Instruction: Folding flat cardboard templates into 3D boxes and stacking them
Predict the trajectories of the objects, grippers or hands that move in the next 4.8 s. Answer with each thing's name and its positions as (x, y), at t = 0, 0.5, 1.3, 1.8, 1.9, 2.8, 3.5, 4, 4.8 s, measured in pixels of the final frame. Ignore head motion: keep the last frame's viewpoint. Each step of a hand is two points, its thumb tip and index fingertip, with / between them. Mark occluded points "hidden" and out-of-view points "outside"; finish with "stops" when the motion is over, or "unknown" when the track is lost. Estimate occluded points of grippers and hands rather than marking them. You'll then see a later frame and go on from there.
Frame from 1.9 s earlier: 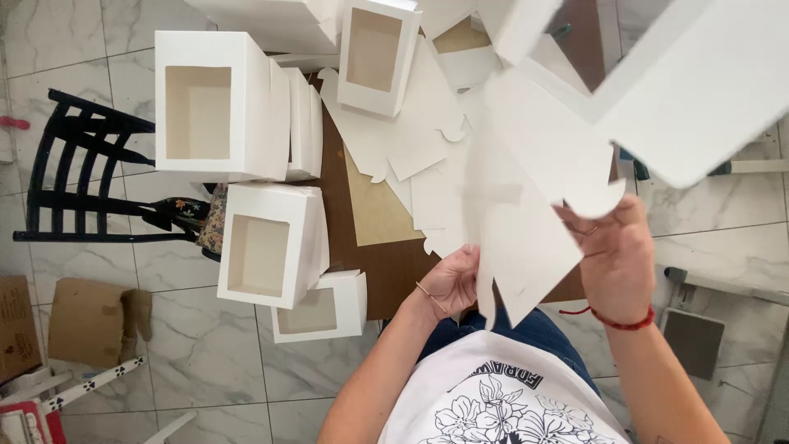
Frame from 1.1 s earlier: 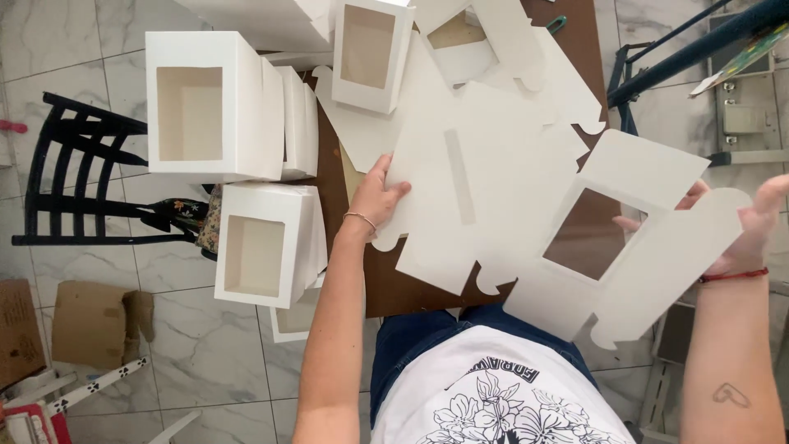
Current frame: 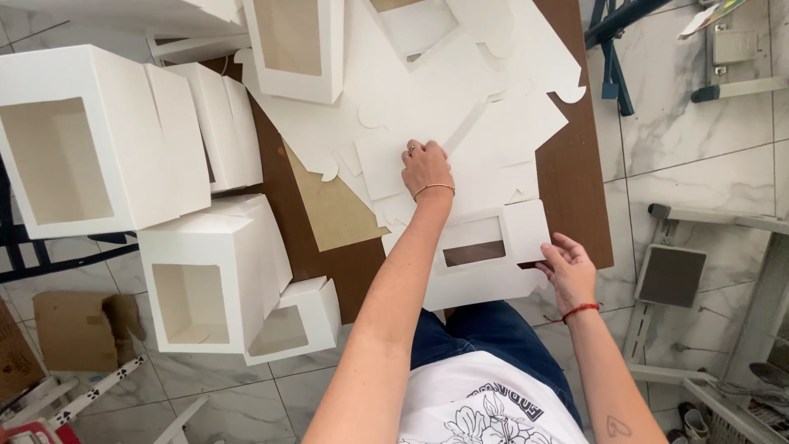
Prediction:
white cardboard box template with window: (466, 191) (463, 195) (464, 197) (464, 193) (464, 190) (456, 186) (461, 181) (464, 172) (456, 176)
clear plastic strip: (466, 127) (450, 130) (446, 135) (447, 130) (446, 130) hidden hidden hidden hidden
left hand: (447, 170)/(439, 161) (426, 164)/(422, 158) (435, 174)/(421, 165) (433, 168)/(422, 157) (431, 167)/(422, 160) (353, 221)/(342, 216) (480, 249)/(447, 220) (414, 206)/(385, 193) (390, 169)/(374, 162)
right hand: (543, 243)/(556, 235) (530, 238)/(537, 230) (531, 231)/(536, 224) (531, 226)/(538, 222) (529, 226)/(538, 221) (529, 227)/(533, 219) (475, 236)/(494, 203) (517, 169)/(535, 149) (517, 131)/(522, 119)

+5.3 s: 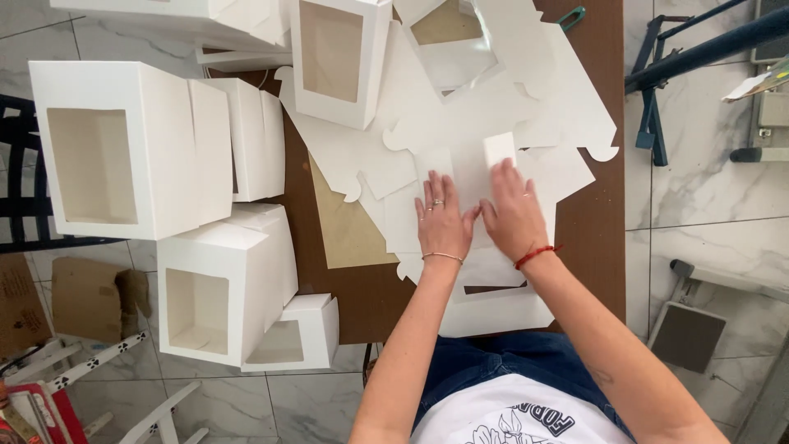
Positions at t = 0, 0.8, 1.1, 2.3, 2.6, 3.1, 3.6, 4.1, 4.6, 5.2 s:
white cardboard box template with window: (475, 222) (481, 208) (484, 211) (492, 228) (481, 237) (472, 232) (481, 243) (472, 237) (470, 243) (475, 238)
left hand: (477, 210)/(446, 180) (422, 150)/(400, 132) (430, 126)/(430, 134) (444, 157)/(453, 155) (388, 177)/(384, 175) (376, 299)/(373, 300) (454, 204)/(459, 166) (446, 154)/(449, 152) (425, 177)/(424, 170) (427, 161)/(417, 128)
right hand: (485, 201)/(495, 165) (513, 125)/(532, 106) (486, 126)/(489, 131) (550, 192)/(575, 146) (609, 295)/(607, 247) (593, 240)/(602, 211) (531, 152)/(514, 130) (507, 150)/(507, 150) (524, 170)/(524, 154) (515, 156)/(517, 130)

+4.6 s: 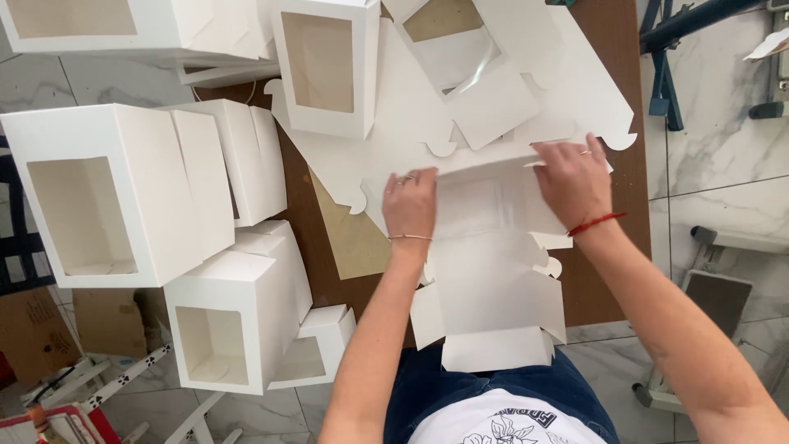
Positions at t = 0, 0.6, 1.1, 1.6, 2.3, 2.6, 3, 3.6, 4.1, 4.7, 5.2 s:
white cardboard box template with window: (487, 247) (492, 242) (489, 241) (493, 244) (491, 256) (485, 252) (483, 251) (498, 242) (492, 233) (491, 230) (491, 240)
left hand: (433, 182)/(431, 174) (434, 165)/(420, 133) (423, 172)/(403, 142) (431, 172)/(433, 174) (426, 185)/(436, 173) (512, 276)/(511, 273) (562, 316)/(541, 301) (550, 314)/(550, 310) (541, 294)/(548, 290) (547, 308)/(547, 280) (444, 316)/(443, 320)
right hand: (539, 165)/(538, 148) (528, 151)/(528, 123) (504, 155)/(511, 131) (520, 160)/(527, 146) (583, 200)/(605, 164) (569, 314)/(577, 331) (550, 359)/(555, 332) (566, 333)/(569, 329) (571, 337)/(574, 335) (563, 304)/(566, 299) (464, 350)/(475, 343)

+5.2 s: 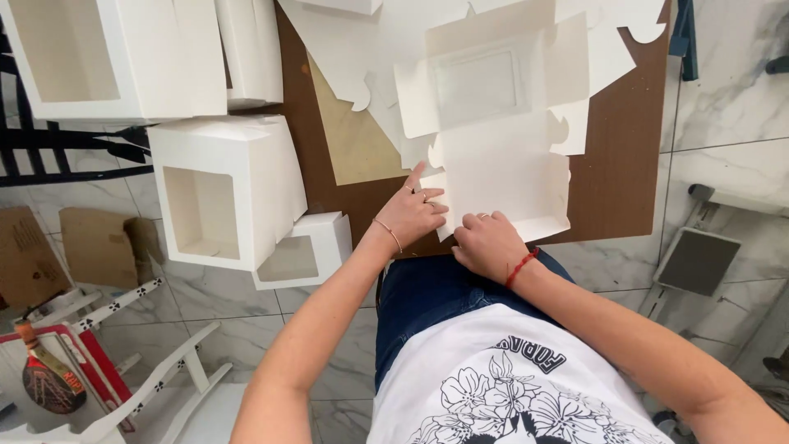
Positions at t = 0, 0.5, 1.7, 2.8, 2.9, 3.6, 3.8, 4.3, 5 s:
white cardboard box template with window: (493, 130) (501, 118) (513, 112) (508, 122) (508, 118) (480, 150) (481, 157) (492, 210) (495, 221)
left hand: (439, 213)/(437, 217) (485, 199)/(483, 199) (484, 181)/(482, 181) (481, 203)/(479, 201) (466, 207)/(467, 205) (517, 209)/(519, 204) (521, 220)/(522, 211) (536, 219)/(522, 212) (484, 225)/(480, 215)
right hand: (455, 247)/(467, 241) (488, 234)/(502, 248) (507, 229)/(520, 235) (486, 225)/(495, 227) (481, 233)/(491, 226) (536, 147)/(543, 143) (533, 165)/(541, 164) (532, 210)/(538, 192) (551, 234)/(559, 228)

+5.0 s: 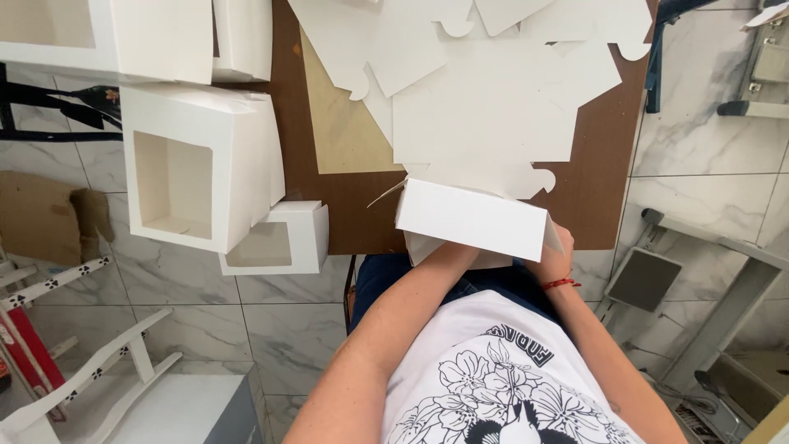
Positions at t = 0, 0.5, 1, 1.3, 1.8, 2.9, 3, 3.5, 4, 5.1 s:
white cardboard box template with window: (471, 222) (471, 214) (467, 212) (469, 211) (463, 195) (454, 192) (457, 189) (456, 185) (457, 189) (469, 198)
left hand: (460, 226)/(457, 216) (450, 229)/(451, 219) (505, 232)/(510, 222) (497, 237)/(508, 229) (425, 232)/(409, 215) (388, 206)/(392, 208) (394, 206)/(397, 208) (392, 201)/(393, 195) (391, 221)/(397, 217) (402, 207)/(400, 201)
right hand: (522, 240)/(530, 235) (518, 230)/(526, 225) (520, 230)/(528, 226) (512, 222)/(528, 212) (501, 272)/(497, 268) (421, 168)/(421, 176) (426, 166)/(424, 172) (421, 161)/(417, 159) (436, 173)/(428, 176) (425, 178)/(398, 179)

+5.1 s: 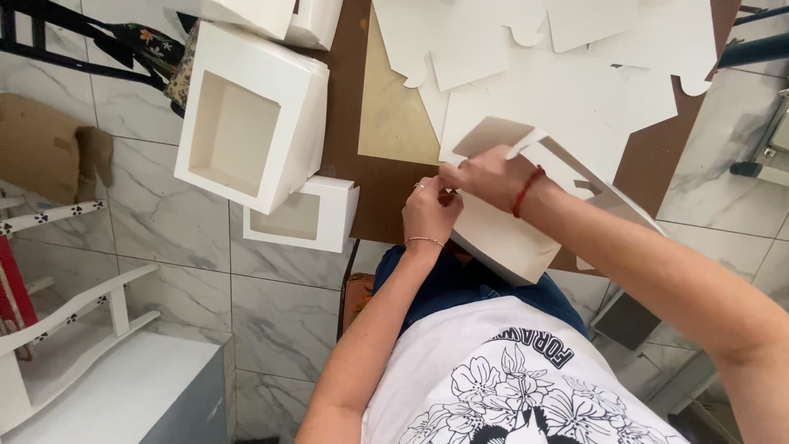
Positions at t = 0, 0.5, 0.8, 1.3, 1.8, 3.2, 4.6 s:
white cardboard box template with window: (524, 203) (533, 199) (545, 199) (551, 202) (549, 201) (532, 179) (513, 191)
left hand: (454, 200)/(453, 193) (490, 201)/(463, 186) (502, 146)/(499, 155) (530, 159)/(526, 176) (508, 147)/(507, 153) (589, 203)/(572, 222) (573, 197)/(551, 184)
right hand: (481, 175)/(455, 171) (554, 150)/(542, 126) (580, 108)/(582, 102) (581, 160)/(584, 153) (594, 216)/(631, 140) (607, 198)/(622, 170) (559, 217)/(606, 168)

